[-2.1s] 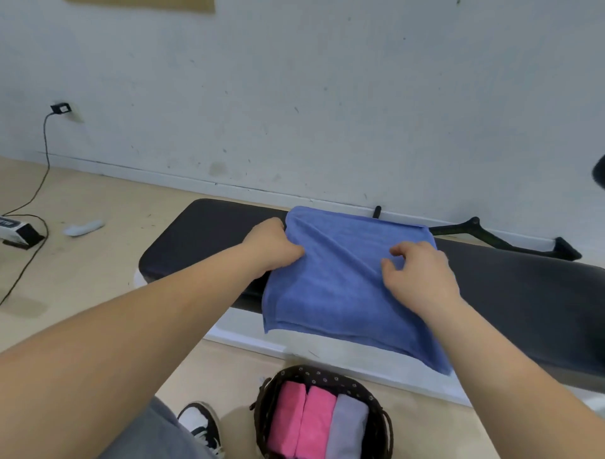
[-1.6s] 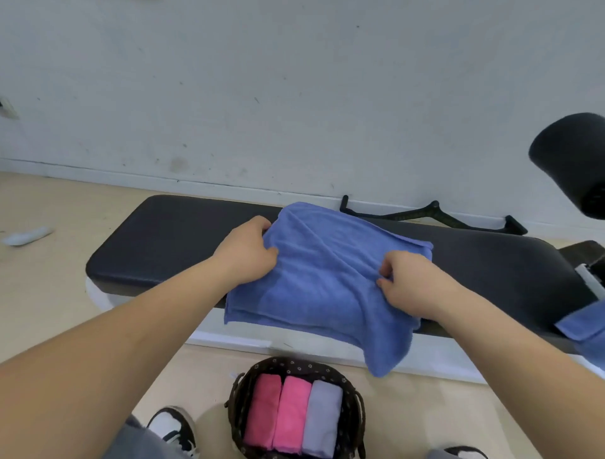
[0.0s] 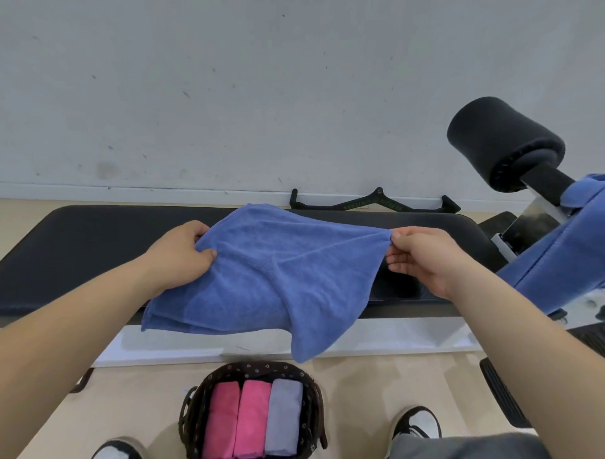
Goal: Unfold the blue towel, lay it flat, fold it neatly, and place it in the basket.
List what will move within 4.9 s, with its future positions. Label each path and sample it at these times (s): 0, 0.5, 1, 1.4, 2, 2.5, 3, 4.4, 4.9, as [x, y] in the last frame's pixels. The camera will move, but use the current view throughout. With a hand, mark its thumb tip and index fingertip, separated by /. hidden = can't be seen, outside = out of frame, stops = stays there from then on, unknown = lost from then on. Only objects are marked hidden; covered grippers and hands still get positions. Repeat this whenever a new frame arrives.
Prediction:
blue towel: [276, 274] [276, 276] [274, 275] [276, 276] [275, 282] [269, 293] [275, 293] [266, 301] [257, 309]
left hand: [213, 249]/[215, 239] [216, 249]/[214, 240] [216, 249]/[214, 240] [204, 263]/[204, 265] [193, 256]/[188, 261] [197, 262]/[185, 261] [186, 276]/[162, 273] [155, 284]/[151, 283] [165, 283]/[155, 284]
right hand: [394, 239]/[383, 241] [392, 246]/[385, 239] [395, 234]/[384, 240] [416, 242]/[406, 236] [342, 266]/[349, 266] [313, 255]/[320, 254] [323, 244]/[318, 239] [288, 228]/[293, 229] [317, 260]/[324, 255]

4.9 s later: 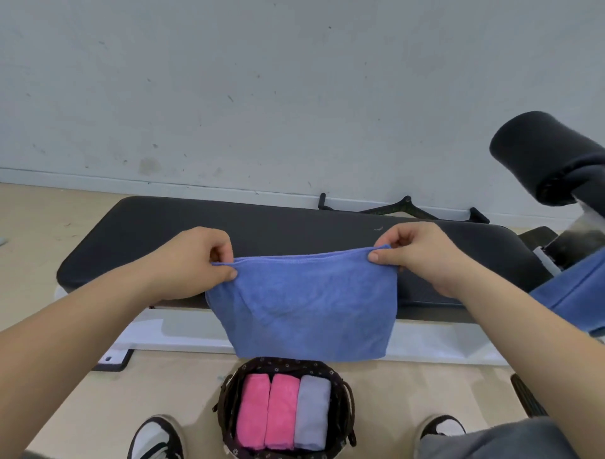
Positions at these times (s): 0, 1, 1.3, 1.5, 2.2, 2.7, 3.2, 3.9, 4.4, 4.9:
blue towel: [307, 303] [327, 276] [329, 268] [330, 270] [327, 265] [322, 259] [333, 255] [323, 249] [331, 281] [325, 273]
left hand: [232, 270]/[225, 270] [246, 204]/[252, 213] [263, 198]/[268, 201] [272, 201]/[260, 187] [265, 295]/[237, 292] [251, 255]/[244, 243] [259, 242]/[271, 242] [241, 266]/[244, 270] [249, 260]/[239, 269] [255, 231]/[247, 246]
right hand: [371, 259]/[378, 255] [419, 224]/[413, 224] [395, 220]/[384, 212] [385, 216]/[395, 193] [340, 297]/[346, 258] [333, 332]/[344, 259] [341, 322]/[329, 267] [413, 303]/[391, 307] [437, 290]/[440, 295] [401, 242]/[404, 257]

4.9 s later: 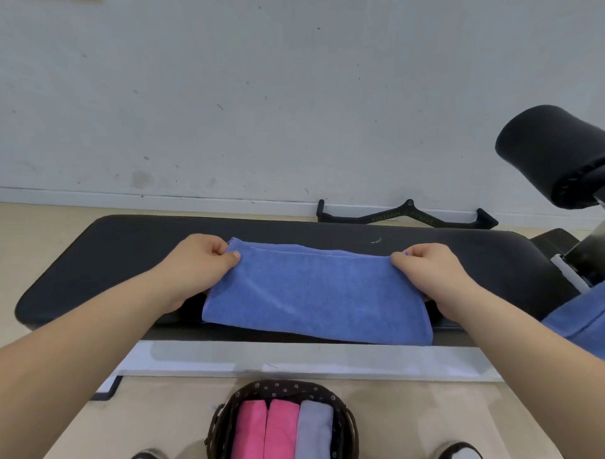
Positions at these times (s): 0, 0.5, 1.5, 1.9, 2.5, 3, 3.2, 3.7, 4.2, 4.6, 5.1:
blue towel: [317, 292] [317, 285] [297, 274] [340, 286] [360, 285] [362, 285] [364, 285] [359, 286] [348, 288] [369, 298] [374, 299]
left hand: [235, 250]/[227, 268] [244, 248]/[223, 251] [244, 229]/[241, 235] [339, 229]/[333, 228] [396, 282]/[389, 272] [345, 260]/[338, 250] [348, 274]/[338, 266] [347, 271]/[325, 274] [358, 259]/[339, 225] [364, 281]/[374, 283] [396, 295]/[375, 285]
right hand: [397, 256]/[402, 273] [393, 247]/[400, 246] [309, 291]/[337, 252] [385, 270]/[386, 286] [383, 258]/[389, 280] [397, 268]/[404, 276] [393, 267]/[400, 272] [365, 301]/[372, 253] [353, 310]/[350, 259] [390, 301]/[378, 286] [390, 281]/[386, 297]

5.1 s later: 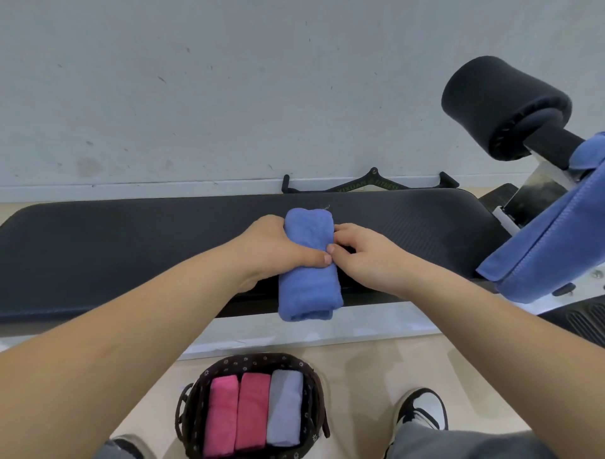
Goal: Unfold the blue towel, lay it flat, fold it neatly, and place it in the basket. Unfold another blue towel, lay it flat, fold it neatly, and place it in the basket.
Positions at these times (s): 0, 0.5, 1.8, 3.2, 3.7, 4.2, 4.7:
blue towel: [309, 265] [230, 337] [240, 398] [233, 405] stops
blue towel: [556, 237] [556, 237] [556, 237] [556, 237] outside [382, 219] [332, 246]
left hand: [333, 259]/[316, 251] [227, 320]/[242, 295] [230, 424]/[240, 386] [473, 292]/[477, 273] outside [318, 228]/[315, 237] [265, 252]/[258, 236]
right hand: [331, 246]/[330, 263] [234, 324]/[230, 338] [250, 407]/[243, 412] [514, 230]/[521, 232] outside [402, 227]/[399, 189] [324, 252]/[318, 245]

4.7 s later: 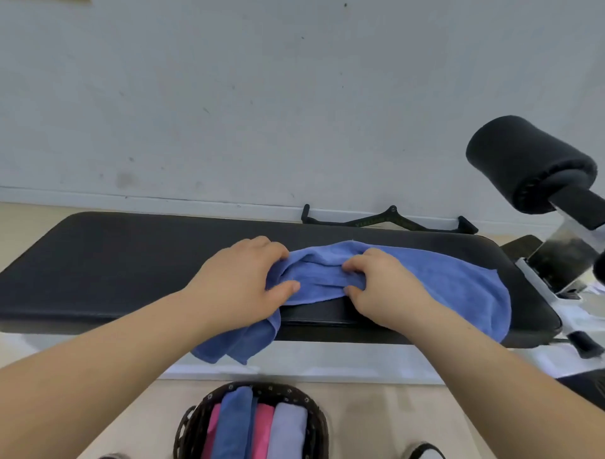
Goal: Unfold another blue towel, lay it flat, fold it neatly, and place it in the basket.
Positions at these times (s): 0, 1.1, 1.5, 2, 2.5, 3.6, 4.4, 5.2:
blue towel: [354, 279] [331, 279] [296, 289] outside [269, 356] [245, 369] [265, 346] [286, 282]
left hand: [292, 278]/[287, 262] [225, 272]/[229, 283] [192, 318]/[203, 315] [158, 352]/[175, 360] [119, 276]/[167, 269] [87, 266]/[75, 295] [122, 253]/[132, 248] [177, 222]/[175, 200]
right hand: [347, 284]/[341, 277] [339, 281]/[326, 284] [373, 282]/[354, 278] [366, 349]/[362, 359] [456, 317]/[438, 318] [467, 314]/[431, 303] [418, 285]/[411, 268] [388, 240]/[397, 241]

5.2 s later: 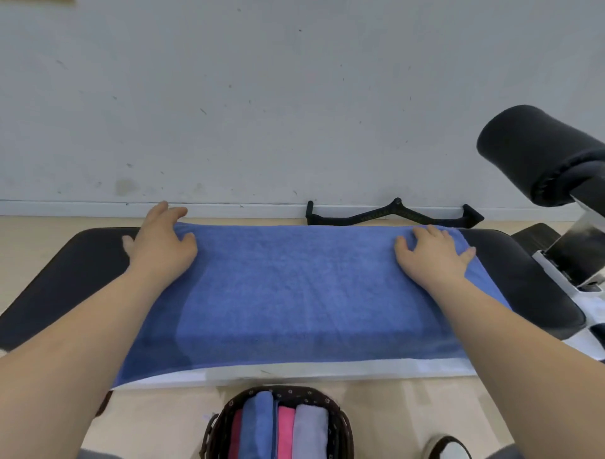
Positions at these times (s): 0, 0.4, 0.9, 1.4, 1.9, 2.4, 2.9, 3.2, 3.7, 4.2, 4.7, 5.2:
blue towel: [307, 293] [307, 298] [307, 298] [307, 298] [345, 303] [316, 297] [267, 295] [257, 291] [216, 310] [235, 296] [269, 293] [357, 305]
left hand: [187, 235]/[183, 212] [202, 257]/[190, 245] [271, 278]/[273, 254] [420, 301]/[417, 294] [519, 316]/[502, 299] [461, 294]/[469, 301] [383, 311]/[382, 317] [290, 303]/[295, 298] [99, 315]/[104, 307] [143, 300]/[135, 292] [222, 283]/[217, 283] [290, 282]/[281, 269]
right hand: [404, 241]/[412, 240] [313, 272]/[322, 245] [366, 267]/[374, 257] [489, 295]/[517, 312] [494, 273]/[501, 289] [490, 256]/[481, 279] [415, 238]/[415, 236] [328, 197]/[328, 199] [157, 213]/[156, 208] [292, 231]/[299, 238] [360, 260]/[363, 260] [484, 314]/[483, 314]

